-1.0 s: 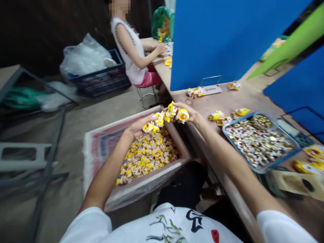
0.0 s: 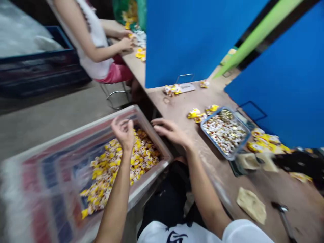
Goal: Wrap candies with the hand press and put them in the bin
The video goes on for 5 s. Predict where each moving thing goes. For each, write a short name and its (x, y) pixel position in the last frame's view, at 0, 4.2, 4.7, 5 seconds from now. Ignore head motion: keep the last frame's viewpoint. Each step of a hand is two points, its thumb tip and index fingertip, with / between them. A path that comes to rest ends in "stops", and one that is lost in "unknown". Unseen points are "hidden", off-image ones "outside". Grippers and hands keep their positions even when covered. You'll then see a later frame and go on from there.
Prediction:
left hand: (131, 124)/(121, 119) (150, 156)/(145, 148) (239, 162)/(240, 150) (263, 168)/(257, 153)
right hand: (158, 127)/(154, 122) outside/(239, 236) outside outside

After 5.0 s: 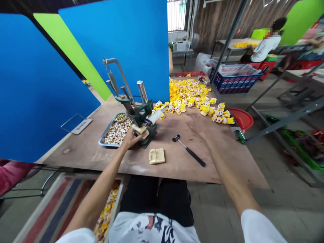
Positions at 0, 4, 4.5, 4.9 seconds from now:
heap of yellow-white candies: (202, 108) (194, 124) (191, 120) (189, 122)
right hand: (186, 120)/(186, 115) (212, 97)/(212, 98) unknown

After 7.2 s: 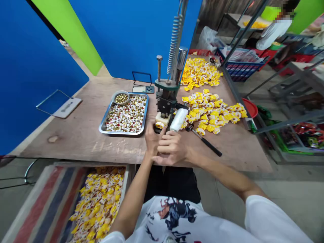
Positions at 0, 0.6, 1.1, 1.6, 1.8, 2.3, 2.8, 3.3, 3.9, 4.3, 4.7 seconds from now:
yellow-white cat-shaped candy: (159, 126) (160, 133) (167, 144) (166, 145) (166, 145) (166, 145) (168, 146) (168, 144) (168, 145) stops
black-handled mallet: (204, 140) (204, 140) (204, 140) (204, 140) (204, 140) (204, 140) (204, 140) (201, 137) (192, 139) (190, 136) (190, 144)
metal hand press lever: (175, 84) (184, 5) stops
left hand: (164, 128)/(156, 122) (157, 133)/(152, 134) (166, 144)/(159, 146) (136, 120)/(138, 121) (135, 120)/(138, 121) (164, 135)/(161, 136) (162, 141)/(159, 144) (163, 141)/(157, 143) (162, 141)/(157, 143) (164, 141)/(159, 142) (168, 150)/(164, 140)
right hand: (151, 161)/(162, 154) (203, 111)/(203, 101) (168, 148)/(167, 140) (191, 137)/(189, 133) (188, 141)/(186, 140) (161, 137)/(159, 134) (162, 138)/(164, 140) (198, 134)/(198, 132) (193, 147)/(190, 136) (191, 142)/(186, 131) (190, 136)/(187, 131)

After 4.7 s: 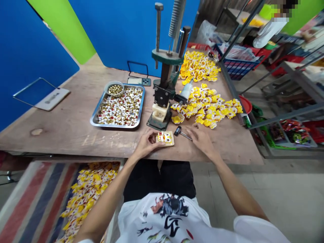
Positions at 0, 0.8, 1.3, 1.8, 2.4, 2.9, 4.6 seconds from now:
yellow-white cat-shaped candy: (164, 138) (158, 135) (147, 138) (146, 137) (147, 138) (148, 138) hidden
yellow-white cat-shaped candy: hidden (188, 125) (169, 136) (168, 132) (167, 132) (165, 135) (172, 130)
black-handled mallet: (189, 138) (198, 143) stops
left hand: (166, 143)/(162, 133) (159, 142)/(152, 132) (148, 142)/(142, 134) (150, 142)/(144, 133) (151, 143)/(144, 133) (151, 143)/(145, 134) (110, 190)/(101, 194)
right hand: (190, 130)/(186, 125) (195, 122)/(194, 119) (172, 138)/(172, 129) (170, 135)/(171, 130) (171, 135)/(170, 130) (168, 138)/(168, 131) unknown

